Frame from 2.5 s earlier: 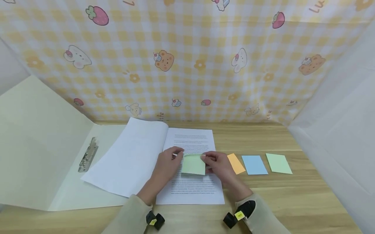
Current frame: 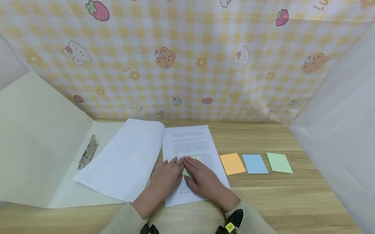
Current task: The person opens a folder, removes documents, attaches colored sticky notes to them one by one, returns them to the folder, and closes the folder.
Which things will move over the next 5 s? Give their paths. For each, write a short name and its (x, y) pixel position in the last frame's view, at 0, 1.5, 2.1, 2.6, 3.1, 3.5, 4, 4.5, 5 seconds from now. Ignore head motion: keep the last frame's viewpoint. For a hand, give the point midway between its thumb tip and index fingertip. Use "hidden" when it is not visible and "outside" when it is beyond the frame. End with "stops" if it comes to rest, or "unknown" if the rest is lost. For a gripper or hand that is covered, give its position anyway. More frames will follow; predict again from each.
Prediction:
printed white paper document: (169, 161) (169, 161) (169, 161) (169, 161) (169, 161) (169, 162) (170, 162) (173, 161) (188, 164)
left hand: (181, 169) (182, 172) (183, 173) (135, 164) (85, 166) (89, 167) (92, 160) (124, 157) (172, 163)
right hand: (182, 169) (193, 168) (193, 174) (198, 178) (202, 190) (202, 190) unknown

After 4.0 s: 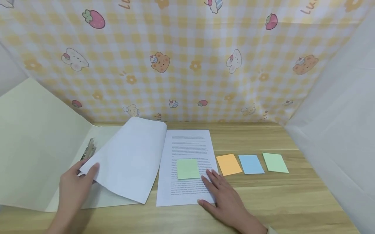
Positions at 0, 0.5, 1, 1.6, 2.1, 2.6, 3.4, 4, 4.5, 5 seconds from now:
printed white paper document: (166, 164) (169, 162) (184, 166) (188, 165) (187, 166) (188, 166) (187, 166) (188, 165) (181, 162) (161, 167)
left hand: (90, 163) (120, 159) (168, 164) (200, 179) (208, 188) (179, 160) (159, 152) (163, 158) (152, 157) (130, 164)

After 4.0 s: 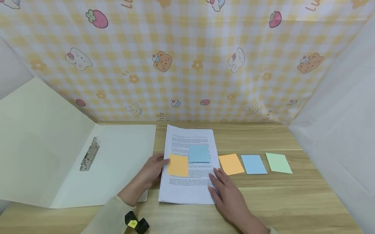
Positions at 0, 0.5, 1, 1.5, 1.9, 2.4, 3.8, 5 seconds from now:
printed white paper document: (190, 164) (182, 161) (162, 166) (149, 169) (149, 170) (149, 170) (179, 170) (179, 166)
pale plastic clip folder: (70, 158) (70, 158) (70, 158) (70, 158) (70, 158) (69, 158) (121, 162) (130, 160)
left hand: (165, 157) (154, 156) (132, 163) (111, 168) (91, 177) (84, 179) (141, 177) (154, 182)
right hand: (207, 183) (211, 166) (190, 167) (177, 168) (177, 167) (165, 176) (185, 187) (184, 180)

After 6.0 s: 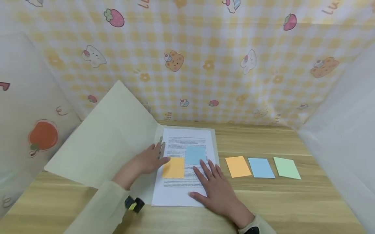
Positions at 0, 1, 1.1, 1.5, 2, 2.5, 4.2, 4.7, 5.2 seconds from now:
left hand: (162, 151) (159, 137) (157, 138) (154, 148) (153, 155) (153, 164) unknown

